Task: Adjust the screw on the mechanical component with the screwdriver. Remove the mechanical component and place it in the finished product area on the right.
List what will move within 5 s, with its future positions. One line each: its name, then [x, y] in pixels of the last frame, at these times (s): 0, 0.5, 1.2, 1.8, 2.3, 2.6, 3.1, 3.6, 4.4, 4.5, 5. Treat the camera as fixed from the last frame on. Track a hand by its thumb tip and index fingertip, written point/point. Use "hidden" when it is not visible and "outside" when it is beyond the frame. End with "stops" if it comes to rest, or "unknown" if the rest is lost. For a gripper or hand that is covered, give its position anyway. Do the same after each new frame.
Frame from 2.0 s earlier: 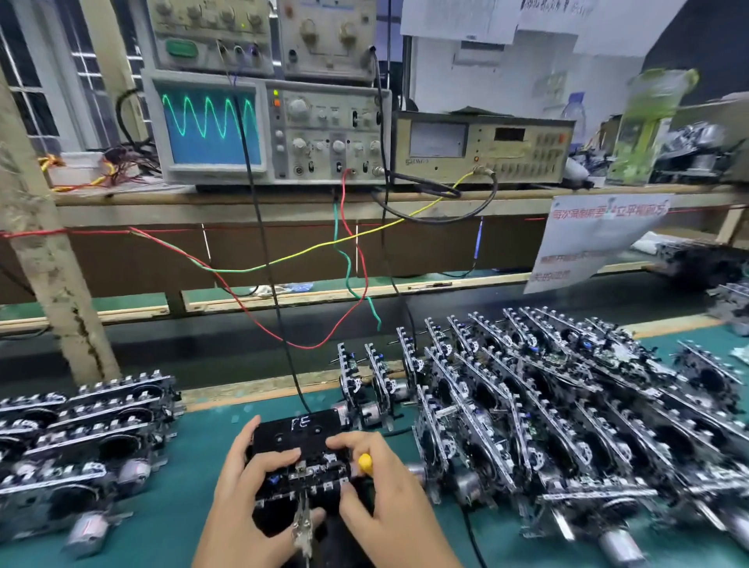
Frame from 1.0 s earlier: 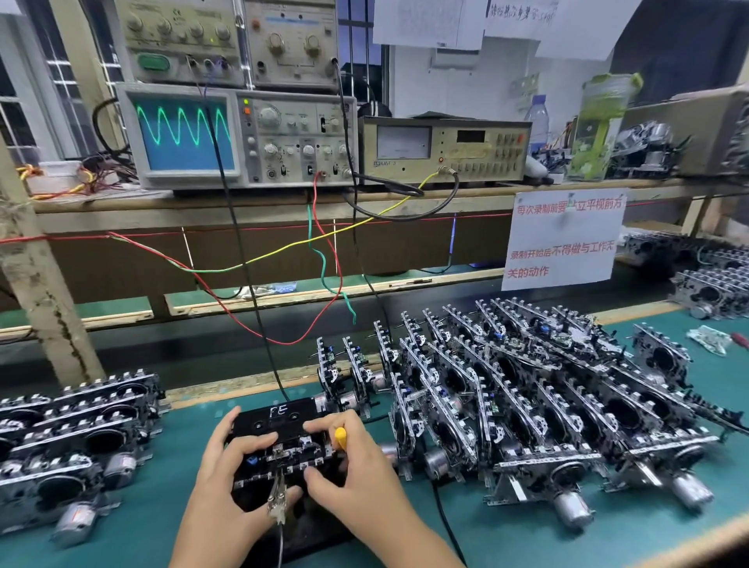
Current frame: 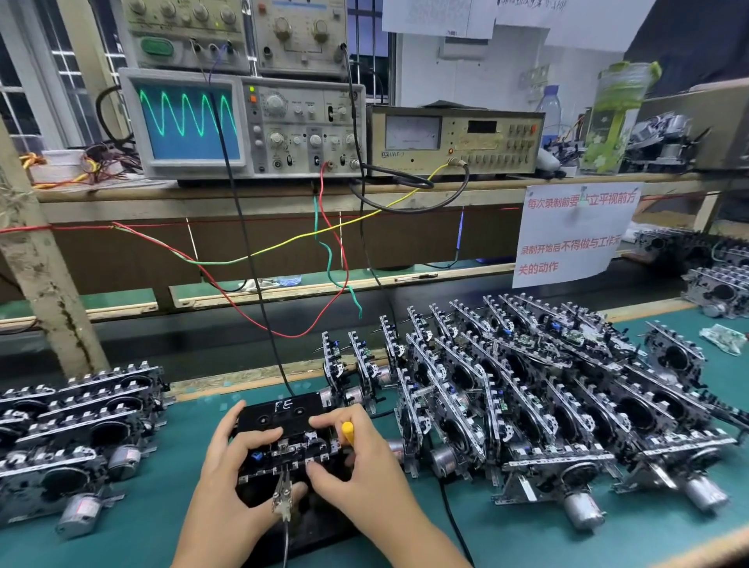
yellow-handled screwdriver: [348, 431] [341, 437] [322, 446] [375, 344] [626, 237] [691, 248] [673, 303] [379, 283] [180, 424] [175, 420] [250, 390]
black test cassette marked FE: [281, 419] [279, 417] [197, 477] hidden hidden hidden hidden [176, 522] stops
metal cassette mechanism with motor: [287, 456] [297, 454] [276, 443] [338, 382] [572, 285] [644, 290] [651, 339] hidden hidden hidden hidden
metal cassette mechanism with motor: [53, 486] [53, 486] [53, 486] [53, 486] [53, 486] [53, 486] [53, 486] [53, 486] [55, 489] [74, 481] [221, 425]
metal test probe with cable: [282, 494] [290, 556] stops
left hand: [305, 494]/[290, 436] [287, 442]/[284, 429] [207, 475]/[182, 486] [300, 399]/[288, 376] [553, 249]/[563, 251] [625, 233]/[605, 254] [657, 270]/[644, 294] [382, 284]/[393, 277] [53, 503]/[58, 478] [64, 491]/[72, 475] [190, 449]/[197, 401]
right hand: [309, 464]/[315, 425] [301, 477]/[312, 421] [304, 474]/[295, 429] [326, 389]/[370, 362] [564, 276]/[602, 253] [636, 281]/[669, 266] [634, 327]/[666, 326] [370, 297]/[375, 300] [156, 457]/[178, 443] [124, 464]/[166, 442] [198, 468]/[241, 410]

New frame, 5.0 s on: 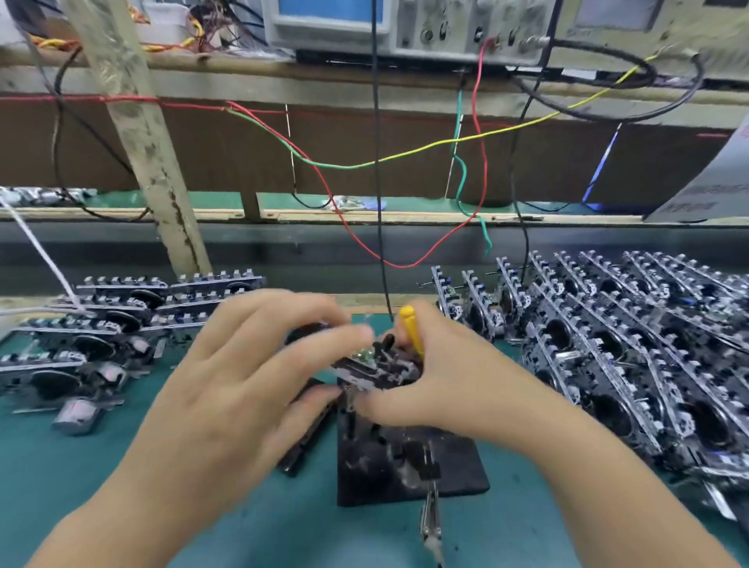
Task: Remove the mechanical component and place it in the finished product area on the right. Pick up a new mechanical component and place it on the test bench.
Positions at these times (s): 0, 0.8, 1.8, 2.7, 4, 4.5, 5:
yellow-handled screwdriver: [411, 328] [437, 342] [467, 343] [477, 343] [491, 358] [528, 379] [520, 369]
black test cassette marked FE: [302, 439] [302, 439] [302, 439] [369, 325] [401, 360] stops
metal cassette mechanism with motor: [369, 361] [398, 381] [404, 383] [409, 383] [416, 400] stops
metal test probe with cable: [431, 521] [431, 521] [431, 521] [431, 521] [424, 456] [424, 452] [424, 449]
left hand: [339, 383]/[352, 330] [372, 429]/[367, 310] [373, 434]/[370, 330] [373, 371]/[386, 309] [433, 455]/[416, 373] [429, 423]/[388, 346] [412, 412]/[382, 334]
right hand: [356, 410]/[394, 349] [426, 424]/[421, 361] [452, 421]/[458, 358] [451, 421]/[464, 360] [454, 359]/[479, 372] [479, 393]/[483, 392] [503, 385]/[502, 375]

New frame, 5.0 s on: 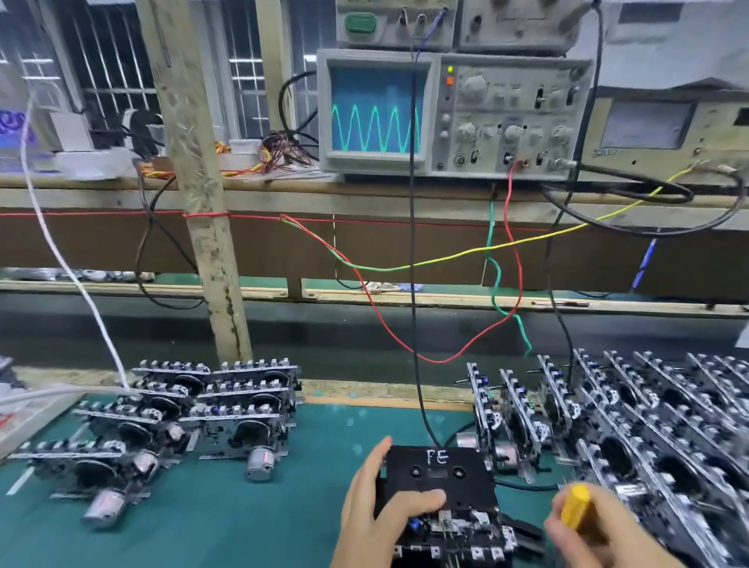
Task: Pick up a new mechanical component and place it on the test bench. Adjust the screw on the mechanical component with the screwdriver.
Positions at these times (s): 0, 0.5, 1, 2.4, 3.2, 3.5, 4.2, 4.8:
yellow-handled screwdriver: [573, 509] [490, 454] [526, 495] [542, 529] [534, 542] [538, 546] [536, 540] [536, 528]
left hand: [445, 556]/[414, 448] outside/[448, 502] [441, 542]/[409, 448] outside/[449, 504] outside/[454, 507] outside/[456, 509] outside/[450, 499] outside/[452, 498]
right hand: [554, 525]/[551, 519] [460, 470]/[469, 453] [486, 492]/[454, 488] outside/[498, 488] outside/[490, 488] outside/[497, 513] outside/[494, 502] outside/[491, 489]

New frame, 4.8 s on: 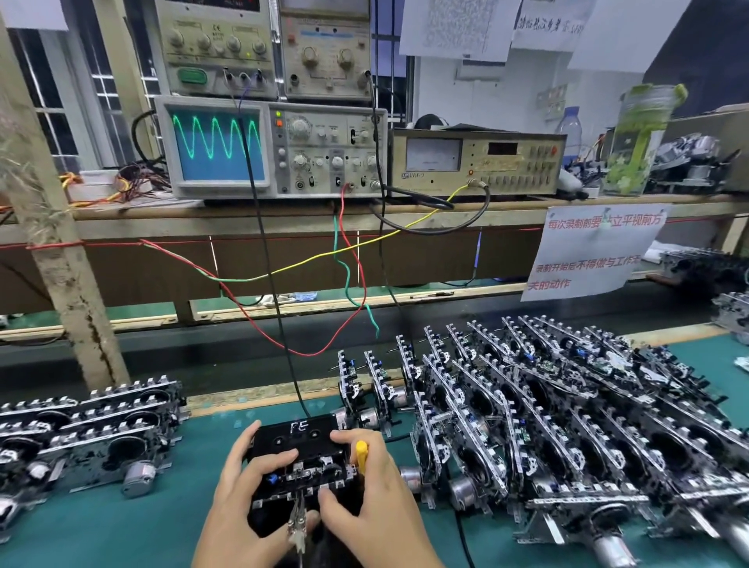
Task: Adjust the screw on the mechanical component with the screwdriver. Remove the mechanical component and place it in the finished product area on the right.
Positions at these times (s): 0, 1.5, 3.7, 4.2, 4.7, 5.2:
yellow-handled screwdriver: [362, 454] [321, 464] hidden outside outside outside
black test cassette marked FE: [296, 442] [203, 502] hidden hidden hidden hidden
metal cassette mechanism with motor: [302, 481] [286, 466] hidden [697, 505] [698, 506] [702, 510]
metal test probe with cable: [297, 523] outside stops
left hand: [319, 525]/[303, 452] [206, 520]/[188, 504] unknown
right hand: [318, 495]/[330, 436] [317, 488]/[305, 461] unknown

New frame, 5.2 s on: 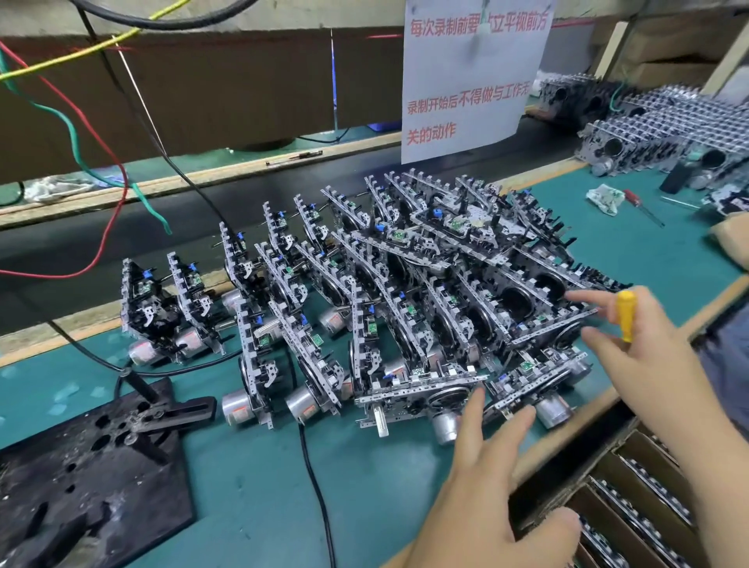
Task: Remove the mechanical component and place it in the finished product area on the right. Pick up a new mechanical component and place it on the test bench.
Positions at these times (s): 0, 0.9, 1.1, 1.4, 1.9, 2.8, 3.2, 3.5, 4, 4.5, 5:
yellow-handled screwdriver: [626, 316] [620, 315] [636, 315] [691, 281] [667, 304] [604, 375] [401, 410] [181, 448] outside outside outside
metal cassette mechanism with motor: [536, 384] [541, 381] [544, 385] [554, 395] [531, 364] [537, 368] [541, 365] hidden hidden hidden hidden
metal cassette mechanism with motor: hidden hidden hidden hidden hidden hidden hidden outside outside outside [101, 402]
metal cassette mechanism with motor: [550, 329] [556, 332] [561, 336] [596, 326] [590, 325] [590, 325] [590, 325] hidden hidden hidden hidden
left hand: [591, 525]/[556, 401] [558, 464]/[540, 414] [540, 424]/[533, 379] [500, 396]/[523, 387] [572, 422]/[502, 334] [598, 517]/[520, 373] unknown
right hand: [586, 333]/[591, 320] [570, 343]/[595, 325] [585, 343]/[630, 327] [628, 327]/[673, 294] [609, 329]/[625, 297] [531, 374]/[564, 353] unknown

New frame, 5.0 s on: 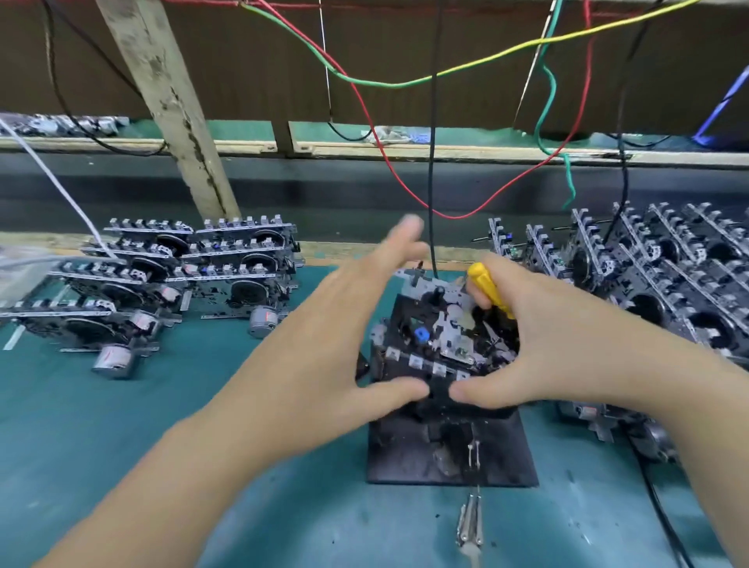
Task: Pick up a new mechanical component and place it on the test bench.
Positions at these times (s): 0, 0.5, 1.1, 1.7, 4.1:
yellow-handled screwdriver: [490, 289] [462, 314] [527, 311] [571, 331] [578, 328]
black test cassette marked FE: hidden hidden [309, 368] [452, 334] [445, 334]
metal cassette mechanism with motor: [442, 334] [437, 361] [443, 361] [451, 380] [451, 377]
left hand: [419, 332]/[421, 230] [405, 409]/[404, 254] [308, 398]/[324, 343] [437, 355]/[440, 341] [431, 375]/[432, 288]
right hand: [449, 407]/[458, 308] [464, 425]/[472, 344] [505, 415]/[537, 341] [506, 372]/[527, 342] [500, 339]/[525, 342]

